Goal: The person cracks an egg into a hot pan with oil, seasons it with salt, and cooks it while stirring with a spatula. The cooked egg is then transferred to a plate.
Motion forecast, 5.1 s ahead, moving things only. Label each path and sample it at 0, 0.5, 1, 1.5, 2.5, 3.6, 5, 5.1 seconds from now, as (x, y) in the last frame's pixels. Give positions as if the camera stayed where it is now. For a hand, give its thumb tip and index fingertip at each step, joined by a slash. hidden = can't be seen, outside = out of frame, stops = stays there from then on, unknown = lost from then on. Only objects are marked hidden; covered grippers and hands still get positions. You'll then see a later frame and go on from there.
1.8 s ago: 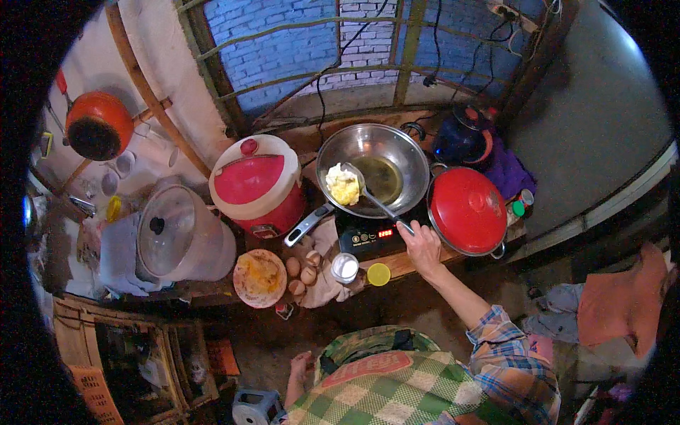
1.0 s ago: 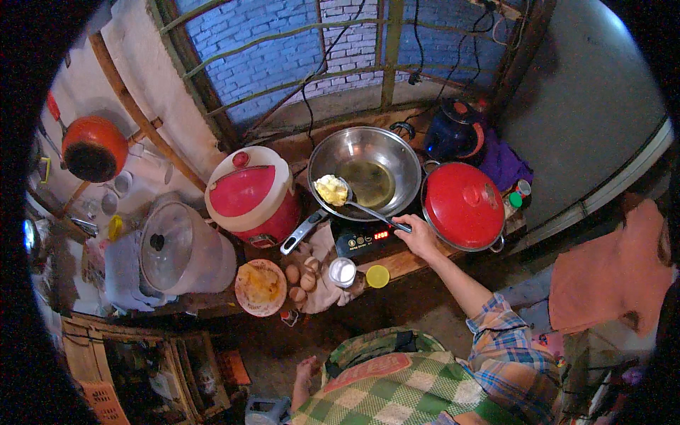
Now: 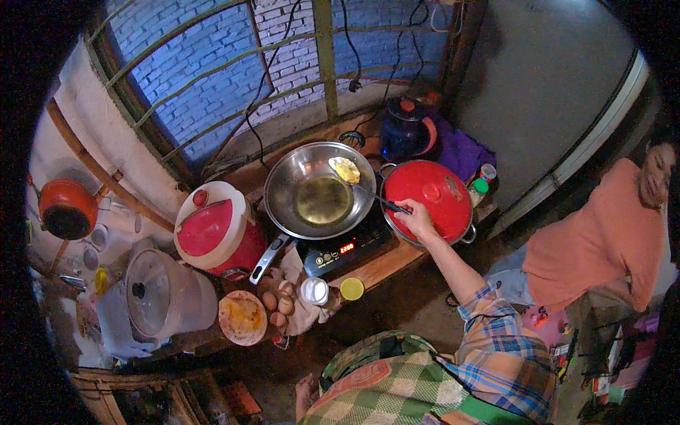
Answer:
metal spatula with black handle: (370, 192) (371, 192) (373, 190) (381, 185) (376, 194) (346, 212) (366, 193) (364, 196)
cooked fried egg: (345, 170) (341, 172) (342, 172) (343, 171) (343, 177) (278, 221) (220, 336) (222, 336)
floral plate with fried eggs: (243, 318) (243, 318) (243, 318) (243, 318) (244, 323) (291, 239) (230, 337) (231, 336)
left hand: (311, 374)/(312, 379) (313, 375)/(316, 380) (295, 362)/(297, 365) (284, 359)/(288, 357) (254, 346)/(248, 340) (287, 261)/(283, 251) (248, 357)/(240, 352) (250, 353)/(244, 349)
right hand: (394, 216)/(396, 205) (396, 215)/(396, 205) (402, 213)/(401, 203) (404, 209)/(404, 199) (406, 215)/(406, 204) (408, 219)/(392, 205) (395, 205)/(389, 195) (392, 209)/(385, 198)

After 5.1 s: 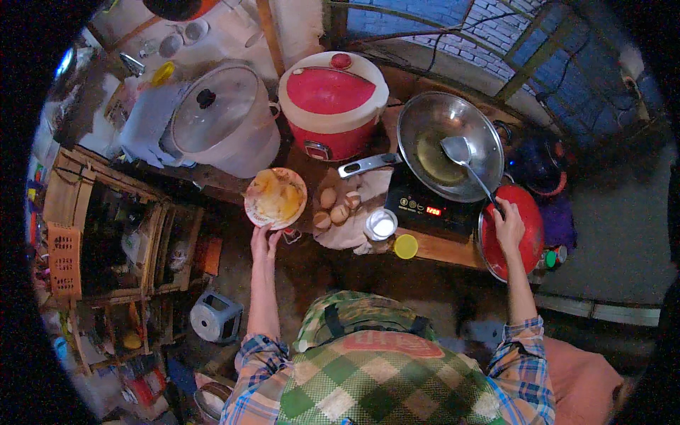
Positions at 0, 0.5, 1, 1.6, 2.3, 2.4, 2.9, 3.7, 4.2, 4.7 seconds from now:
metal spatula with black handle: (476, 177) (465, 177) (473, 182) (473, 182) (472, 178) (477, 183) (485, 175) (493, 177) stops
floral plate with fried eggs: (275, 199) (279, 185) stops
brown egg: (328, 198) (328, 198) (315, 192) (301, 185) (287, 212) (288, 212) (334, 179) (305, 210) (286, 219) (285, 221)
left hand: (270, 223)/(264, 215) (262, 216)/(252, 212) (385, 188)/(380, 175) (298, 171)/(302, 170) (281, 196)/(287, 192) (285, 193)/(292, 193) (339, 154)/(342, 165) (301, 188)/(313, 195) (278, 197)/(290, 203) (277, 199)/(291, 204)
right hand: (496, 210)/(499, 198) (481, 205)/(496, 191) (471, 261)/(480, 253) (486, 266)/(492, 259) (497, 211)/(501, 201) (498, 213)/(503, 202) (504, 218)/(503, 211) (507, 215)/(507, 211) stops

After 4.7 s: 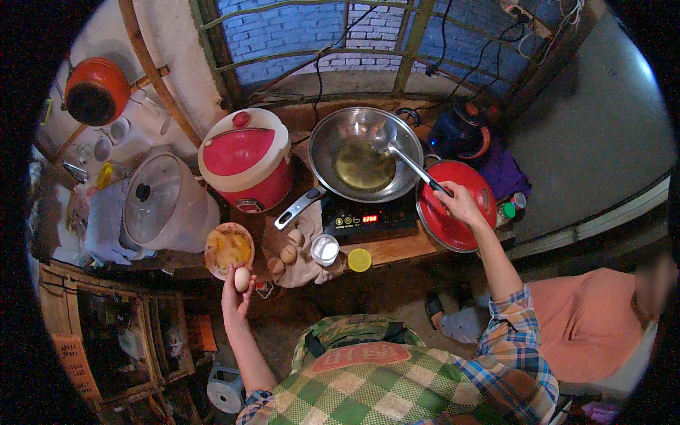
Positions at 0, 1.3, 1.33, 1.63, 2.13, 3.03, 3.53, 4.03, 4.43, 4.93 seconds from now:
metal spatula with black handle: (413, 165) (375, 157) (370, 156) (296, 227) (254, 254) (258, 262) (259, 263) (259, 261) (263, 253) (247, 259)
brown egg: (242, 279) (229, 302) (228, 303) (217, 313) (215, 313) (212, 313) (224, 273) (230, 263) (229, 263) (209, 275)
left hand: (229, 264)/(242, 264) (213, 293)/(226, 287) (212, 295)/(225, 288) (210, 314)/(210, 301) unknown
right hand: (437, 192)/(437, 192) (396, 186)/(395, 185) (396, 191)/(394, 187) (344, 251)/(342, 237) (283, 271)/(285, 273) (294, 277)/(295, 268) (299, 283)/(299, 272) (299, 279)/(298, 269) (301, 274)/(298, 259) (285, 278)/(275, 262)

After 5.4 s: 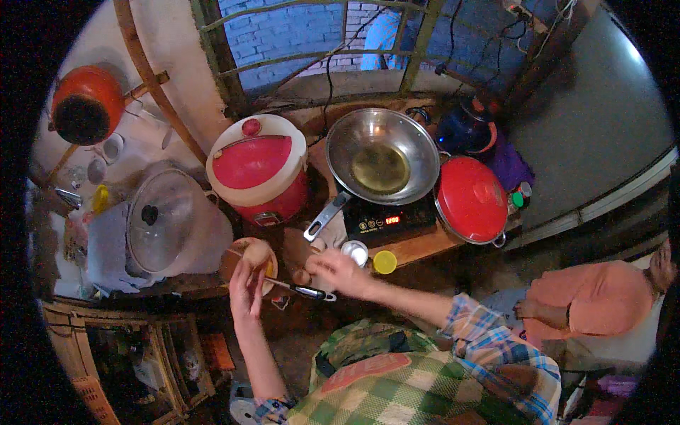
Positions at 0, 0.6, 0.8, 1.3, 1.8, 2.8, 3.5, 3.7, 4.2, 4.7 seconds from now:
brown egg: (256, 254) (378, 158) (386, 153) (381, 150) (377, 153) (374, 145) (386, 121) (388, 119) (387, 115) (391, 108)
left hand: (244, 261)/(249, 253) (371, 156)/(373, 154) (381, 150)/(382, 148) (382, 150)/(373, 146) (380, 154)/(373, 149) (375, 149)/(371, 135) (386, 127)/(389, 109) (389, 126)/(395, 106) (387, 122)/(394, 103) (388, 118)/(398, 96)
right hand: (316, 269)/(313, 261) (383, 152)/(379, 153) (390, 146)/(386, 148) (383, 146)/(382, 147) (379, 151)/(380, 152) (385, 148)/(379, 136) (401, 138)/(394, 125) (400, 140)/(391, 126) (401, 136)/(396, 124) (406, 133)/(399, 115)

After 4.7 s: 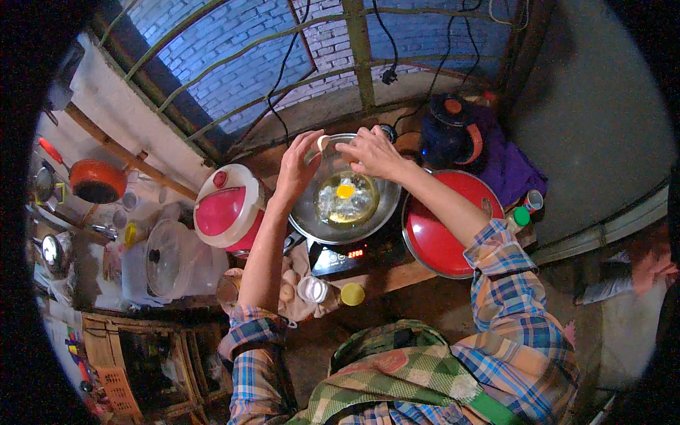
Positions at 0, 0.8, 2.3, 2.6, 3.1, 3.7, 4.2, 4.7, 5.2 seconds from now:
brown egg: (324, 143) (324, 132) (314, 124) (311, 126) (313, 122) (308, 116) (288, 218) (293, 349) (280, 285)
left hand: (320, 157)/(322, 132) (319, 145)/(324, 119) (311, 136)/(313, 112) (310, 138)/(311, 113) (307, 137)/(308, 112) (307, 127)/(298, 105) (281, 232)/(277, 212) (294, 365)/(275, 351) (313, 324)/(295, 309)
right hand: (353, 164)/(338, 147) (348, 155)/(336, 143) (345, 148)/(326, 136) (342, 148)/(320, 132) (343, 147)/(318, 133) (333, 137)/(334, 130) (301, 216)/(298, 202) (301, 343)/(298, 335) (281, 289)/(282, 277)

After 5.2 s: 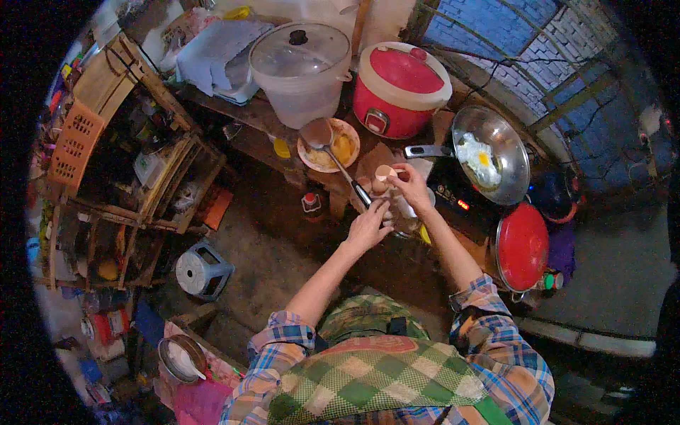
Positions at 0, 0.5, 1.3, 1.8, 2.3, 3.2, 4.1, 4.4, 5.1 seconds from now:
beige cloth: (389, 189) (381, 193) (391, 186) (407, 191) (400, 191) (387, 199) (389, 193) stops
left hand: (390, 229)/(386, 204) (365, 202)/(366, 185) (382, 186)/(385, 172) (400, 171)/(401, 166) (392, 176)/(391, 175) (362, 209)/(366, 209) (350, 206)/(352, 202) (347, 207)/(344, 199) (353, 265)/(350, 259)
right hand: (387, 177)/(392, 169) (392, 177)/(397, 171) (393, 188)/(388, 178) (407, 183)/(409, 173) (402, 188)/(399, 168) (384, 215)/(388, 216) (378, 223)/(378, 214) (393, 245)/(397, 239) (434, 206)/(437, 209)

